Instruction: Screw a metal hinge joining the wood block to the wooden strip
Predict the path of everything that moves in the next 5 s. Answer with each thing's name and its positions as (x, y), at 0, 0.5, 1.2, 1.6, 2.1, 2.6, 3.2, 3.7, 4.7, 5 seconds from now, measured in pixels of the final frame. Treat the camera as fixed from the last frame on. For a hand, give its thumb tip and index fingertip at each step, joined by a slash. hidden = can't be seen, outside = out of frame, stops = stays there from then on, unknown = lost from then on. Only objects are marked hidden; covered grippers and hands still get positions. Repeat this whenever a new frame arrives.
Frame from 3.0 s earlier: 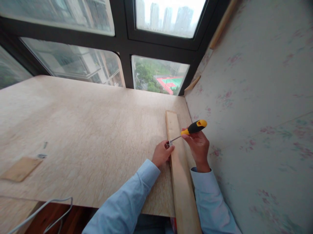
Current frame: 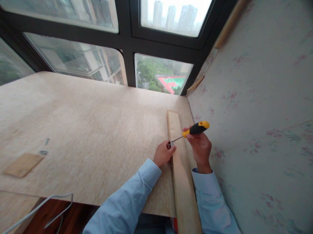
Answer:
right hand: (187, 135)/(190, 128) (193, 135)/(191, 124) (194, 135)/(192, 128) (190, 136)/(191, 125) (185, 136)/(191, 132) (190, 138)/(189, 127) (187, 137)/(188, 132) (189, 137)/(188, 125) (187, 137)/(187, 126) (180, 137)/(188, 132)

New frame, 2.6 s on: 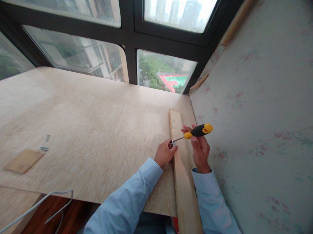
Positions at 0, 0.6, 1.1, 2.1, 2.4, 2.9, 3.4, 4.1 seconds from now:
right hand: (193, 138)/(192, 127) (190, 137)/(191, 132) (193, 137)/(192, 124) (190, 136)/(190, 125) (183, 136)/(191, 131) (193, 137)/(193, 124) (183, 136)/(194, 133) (187, 136)/(189, 129)

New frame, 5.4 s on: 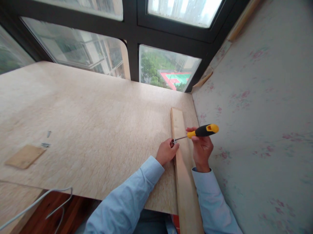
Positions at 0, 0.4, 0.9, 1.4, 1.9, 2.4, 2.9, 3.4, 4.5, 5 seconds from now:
yellow and black screwdriver: (197, 133) (193, 130) (196, 132) (195, 132) (195, 137) (205, 138) (212, 139) (210, 138) (193, 142) (193, 142)
right hand: (192, 135)/(193, 130) (191, 136)/(191, 126) (188, 136)/(194, 129) (192, 136)/(193, 125) (184, 139)/(193, 135) (198, 134)/(199, 135) (209, 132)/(205, 135) (203, 130)/(204, 134) (190, 138)/(192, 134) (189, 138)/(191, 135)

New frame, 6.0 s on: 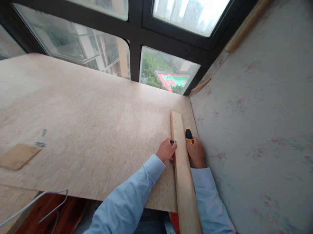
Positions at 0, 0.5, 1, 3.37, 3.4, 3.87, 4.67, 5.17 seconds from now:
small silver screw: hidden hidden hidden (68, 150) (68, 150) (103, 148) (181, 147) (180, 145)
right hand: (188, 139)/(190, 138) (188, 140)/(190, 139) (188, 141)/(188, 141) (63, 150)/(68, 151) (64, 150)/(69, 151) (100, 154)/(102, 153) (185, 148)/(182, 143) (186, 143)/(183, 142)

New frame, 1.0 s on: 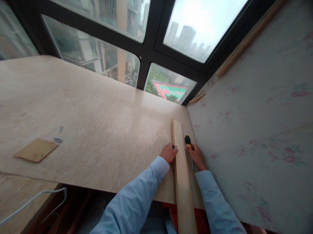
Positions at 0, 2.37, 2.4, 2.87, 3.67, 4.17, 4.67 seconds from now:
small silver screw: hidden (80, 147) (81, 148) (116, 147) (184, 148) (182, 147) (178, 149)
right hand: (187, 145)/(187, 144) (80, 146)/(82, 148) (81, 146)/(83, 148) (116, 150)/(117, 150) (189, 147)/(185, 144) (188, 144)/(185, 144) (182, 149)/(179, 146)

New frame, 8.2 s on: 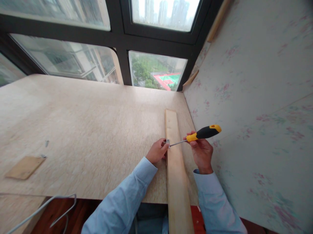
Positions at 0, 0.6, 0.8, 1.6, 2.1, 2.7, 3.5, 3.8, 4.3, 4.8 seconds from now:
yellow and black screwdriver: (197, 136) (196, 137) (193, 135) (187, 130) (188, 131) (185, 132) (186, 133) (184, 132) (186, 133) (188, 136)
right hand: (191, 141)/(192, 133) (189, 142)/(191, 135) (186, 140)/(188, 133) (181, 136)/(185, 125) (186, 137)/(185, 120) (184, 136)/(181, 123) (186, 137)/(181, 130) (183, 138)/(182, 127) (188, 137)/(183, 124) (182, 141)/(186, 134)

